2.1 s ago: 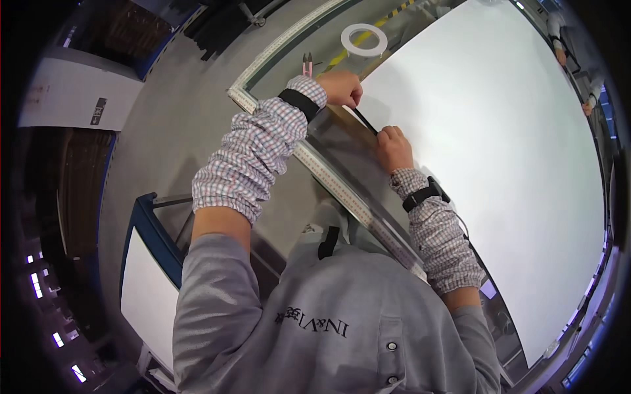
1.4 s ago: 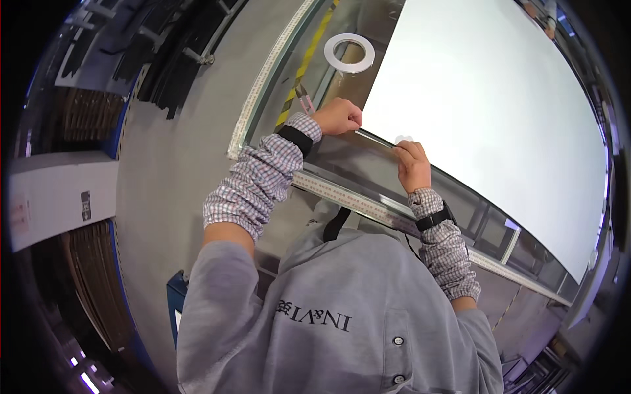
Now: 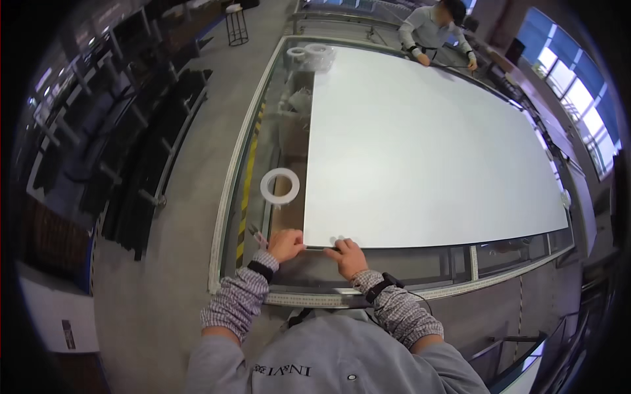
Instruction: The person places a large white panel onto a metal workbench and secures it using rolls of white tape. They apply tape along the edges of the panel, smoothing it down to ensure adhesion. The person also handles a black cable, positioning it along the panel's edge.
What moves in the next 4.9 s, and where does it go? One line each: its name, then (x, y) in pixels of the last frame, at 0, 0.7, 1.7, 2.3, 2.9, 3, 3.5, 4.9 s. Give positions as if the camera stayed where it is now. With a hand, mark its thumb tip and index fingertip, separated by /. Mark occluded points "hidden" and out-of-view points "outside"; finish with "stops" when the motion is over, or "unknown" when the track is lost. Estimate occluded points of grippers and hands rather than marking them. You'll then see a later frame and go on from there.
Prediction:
pink thread snips: (258, 236) (258, 236) (327, 279) (319, 273) (309, 257) (309, 255) (311, 255) (248, 234)
thin black edge strip: (315, 247) (322, 245) (306, 240) (317, 244) (317, 247) (317, 246) (315, 247) (243, 252)
left hand: (306, 245)/(301, 243) (312, 245)/(307, 237) (298, 239)/(291, 234) (306, 241)/(305, 241) (309, 244)/(309, 244) (310, 245)/(309, 245) (309, 247)/(308, 246) (236, 247)/(237, 247)
right hand: (341, 258)/(329, 251) (269, 275)/(270, 258) (320, 281)/(319, 278) (327, 265)/(318, 276) (322, 250)/(311, 262) (323, 250)/(312, 262) (322, 251)/(315, 263) (277, 288)/(276, 284)

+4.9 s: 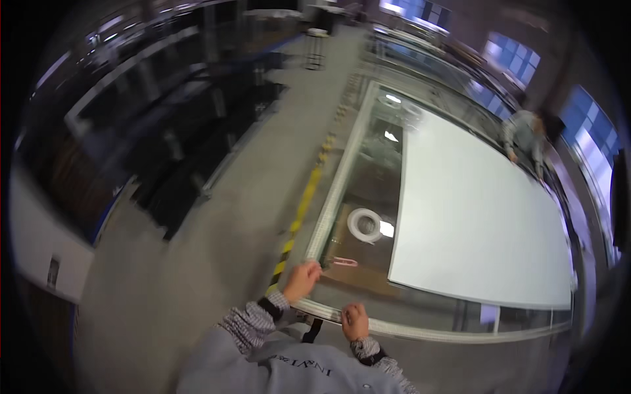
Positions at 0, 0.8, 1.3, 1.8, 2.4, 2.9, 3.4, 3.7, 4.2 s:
thin black edge strip: (323, 275) hidden hidden hidden (258, 171) hidden hidden hidden hidden
left hand: (319, 270)/(318, 270) (242, 302)/(240, 301) (219, 264)/(220, 263) (219, 218)/(221, 217) (256, 168)/(257, 170) (345, 146)/(345, 151) (343, 118)/(342, 120) (371, 108)/(371, 107) (380, 117)/(382, 114)
right hand: (343, 313)/(344, 310) (101, 374)/(76, 355) (95, 242)/(94, 247) (191, 178)/(192, 176) (363, 159)/(374, 155) (361, 167)/(371, 162) (358, 166)/(368, 161) (358, 168)/(368, 162) (363, 167)/(370, 168)

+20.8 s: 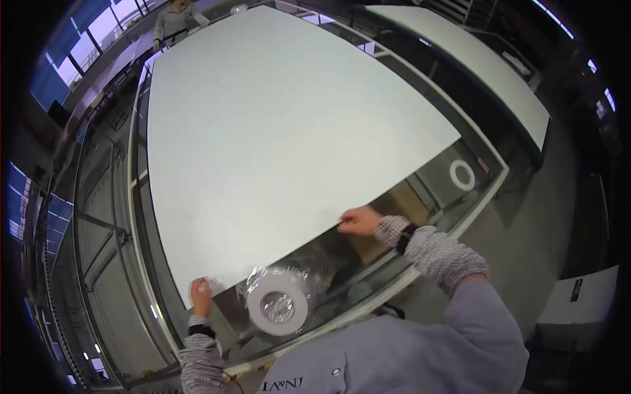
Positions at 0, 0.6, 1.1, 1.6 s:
left hand: (219, 283)/(214, 277) (195, 286)/(179, 294) (198, 286)/(190, 297) (181, 302)/(181, 311)
right hand: (339, 236)/(338, 226) (463, 147)/(472, 140) (485, 144)/(492, 142) (480, 137)/(484, 136)

